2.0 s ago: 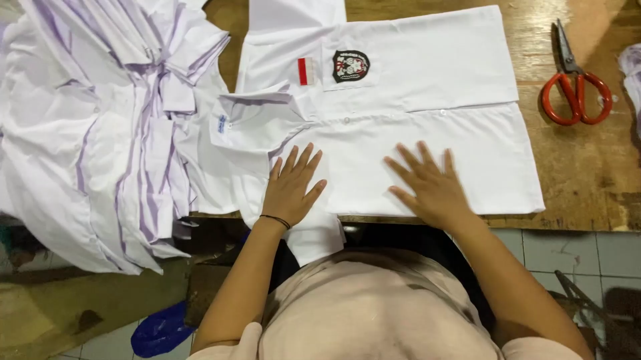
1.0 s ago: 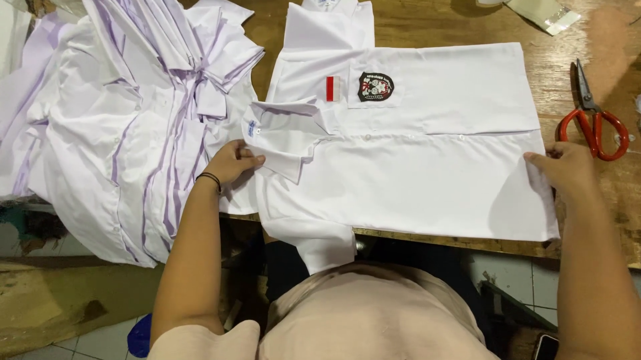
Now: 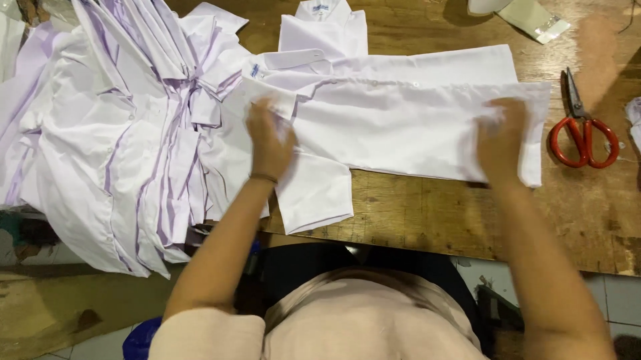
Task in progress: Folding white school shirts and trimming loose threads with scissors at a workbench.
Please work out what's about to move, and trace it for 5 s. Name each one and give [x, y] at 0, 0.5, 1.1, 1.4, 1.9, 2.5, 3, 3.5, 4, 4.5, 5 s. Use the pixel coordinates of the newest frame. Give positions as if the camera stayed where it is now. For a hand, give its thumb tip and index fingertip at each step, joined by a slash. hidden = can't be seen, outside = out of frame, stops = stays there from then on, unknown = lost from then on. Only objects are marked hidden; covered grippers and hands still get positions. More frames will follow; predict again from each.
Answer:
left hand: [279, 125]/[276, 99] [322, 227]/[326, 198] [290, 232]/[293, 215] [289, 229]/[291, 221] [264, 209]/[269, 209] [292, 219]/[296, 207] [339, 208]/[334, 202] [332, 197]/[331, 199] [322, 203]/[322, 208] [330, 208]/[327, 212] [342, 209]/[340, 199]
right hand: [484, 121]/[490, 106] [343, 219]/[337, 198] [337, 204]/[339, 198] [335, 203]/[338, 197] [336, 203]/[339, 198] [337, 194]/[338, 193] [344, 194]/[341, 194] [342, 210]/[336, 191] [341, 204]/[338, 199] [337, 204]/[336, 201] [346, 206]/[343, 205]

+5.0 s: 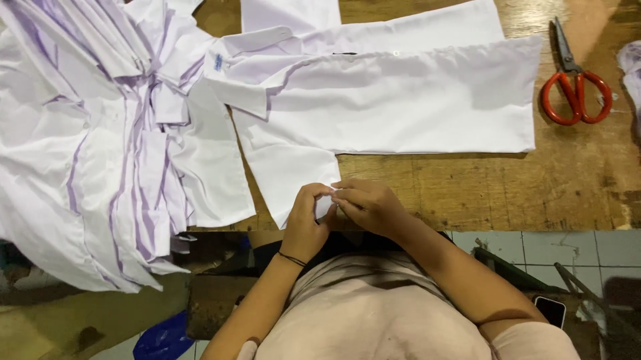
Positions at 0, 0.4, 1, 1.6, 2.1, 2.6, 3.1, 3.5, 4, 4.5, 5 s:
white school shirt with crest and flag patch: [366, 96] [365, 95] [364, 95] [366, 97] [384, 96] [366, 92] [359, 97] stops
red-handled scissors: [573, 78] [573, 78] [573, 78] [571, 78] [569, 76] [525, 120] [387, 245] [380, 239] [382, 238] [383, 239] [399, 234]
left hand: [334, 201]/[330, 192] [338, 197]/[338, 196] [341, 204]/[339, 202] [339, 205]/[337, 202] [346, 202]/[343, 203] [343, 199]/[338, 200] [325, 188]/[321, 194] [324, 183]/[322, 191] [327, 188]/[325, 194] stops
right hand: [337, 198]/[333, 197] [335, 204]/[336, 201] [541, 108]/[538, 109] [568, 97]/[588, 89] [566, 93]/[597, 83] [506, 141]/[506, 140] [398, 248]/[394, 275] [394, 239]/[383, 270] [404, 234]/[375, 251] [405, 234]/[376, 255] [437, 234]/[391, 244]

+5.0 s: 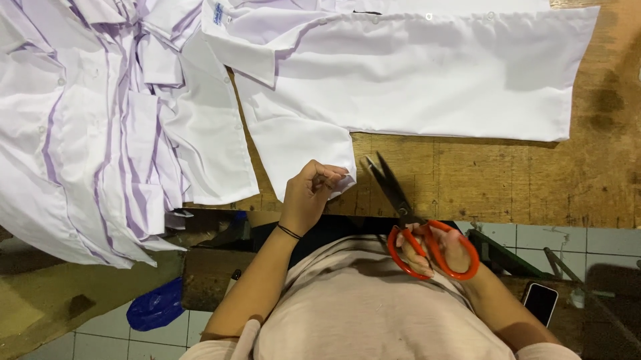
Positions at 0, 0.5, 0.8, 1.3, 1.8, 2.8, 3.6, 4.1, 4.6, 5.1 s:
red-handled scissors: [414, 225] [429, 224] [433, 222] [423, 222] [417, 226] [412, 245] [403, 237] [403, 239] [402, 238] [408, 243]
left hand: [341, 173]/[335, 179] [351, 189]/[342, 192] [380, 211]/[389, 205] [341, 191]/[341, 183] [350, 180]/[347, 182] [348, 191]/[342, 187] [342, 190]/[338, 192] [341, 191]/[337, 193] [341, 192]/[337, 196] [341, 196]/[336, 199]
right hand: [455, 227]/[403, 234] [476, 227]/[417, 244] [481, 226]/[422, 242] [460, 228]/[411, 236] [453, 233]/[403, 241] [433, 249]/[407, 268] [415, 233]/[399, 259] [415, 236]/[401, 262] [414, 239]/[400, 260] [417, 250]/[409, 265]

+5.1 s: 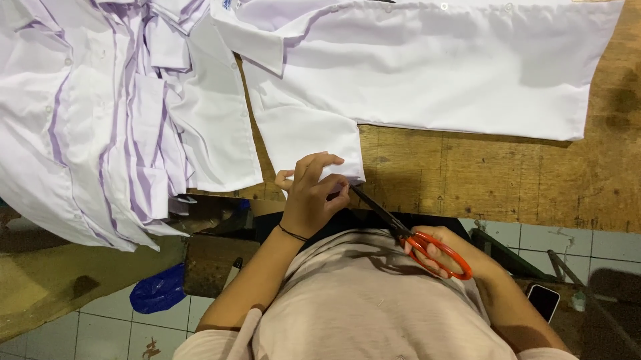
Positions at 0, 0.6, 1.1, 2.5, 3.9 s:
red-handled scissors: [413, 237] [418, 239] [417, 233] [411, 231] [442, 240]
left hand: [346, 186]/[341, 190] [351, 183]/[342, 179] [358, 176]/[351, 179] [346, 183]/[343, 186] [344, 188]/[342, 197]
right hand: [421, 244]/[412, 259] [434, 241]/[415, 262] [431, 236]/[409, 255] [414, 240]/[417, 254] [468, 262]/[433, 255]

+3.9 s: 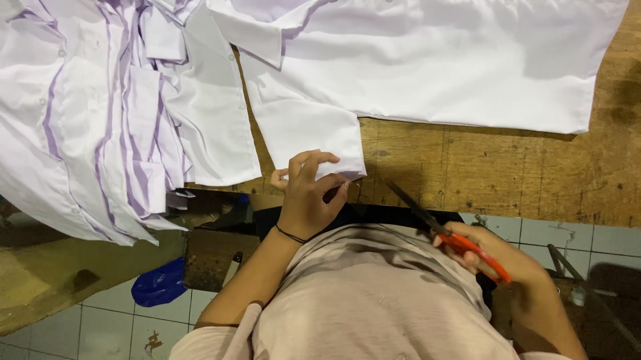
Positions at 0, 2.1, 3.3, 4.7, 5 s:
red-handled scissors: [444, 234] hidden [630, 143] stops
left hand: [344, 181]/[342, 190] [277, 169]/[278, 159] [371, 218]/[375, 178] [373, 224]/[374, 184] [373, 226]/[370, 192]

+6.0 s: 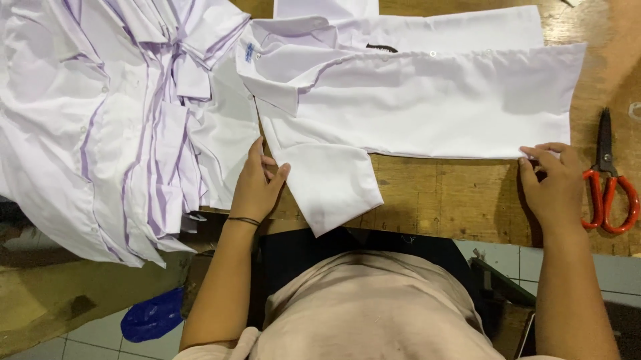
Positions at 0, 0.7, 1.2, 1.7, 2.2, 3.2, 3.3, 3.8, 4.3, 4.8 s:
white school shirt with crest and flag patch: [401, 98] [399, 140] [392, 139] [398, 142] stops
left hand: [285, 166]/[259, 137] [262, 234]/[275, 220] [294, 190]/[296, 170] [291, 175]/[288, 159] [281, 140]/[284, 135] [287, 138]/[284, 136] [288, 138]/[284, 136] [287, 138]/[285, 136] stops
right hand: [525, 160]/[523, 150] [562, 234]/[556, 226] [453, 193]/[462, 190] [322, 75]/[323, 46] [300, 124]/[298, 118] [297, 134]/[297, 133] [297, 134]/[299, 134] [302, 131]/[302, 138] [300, 129]/[298, 135] [290, 141]/[293, 133]

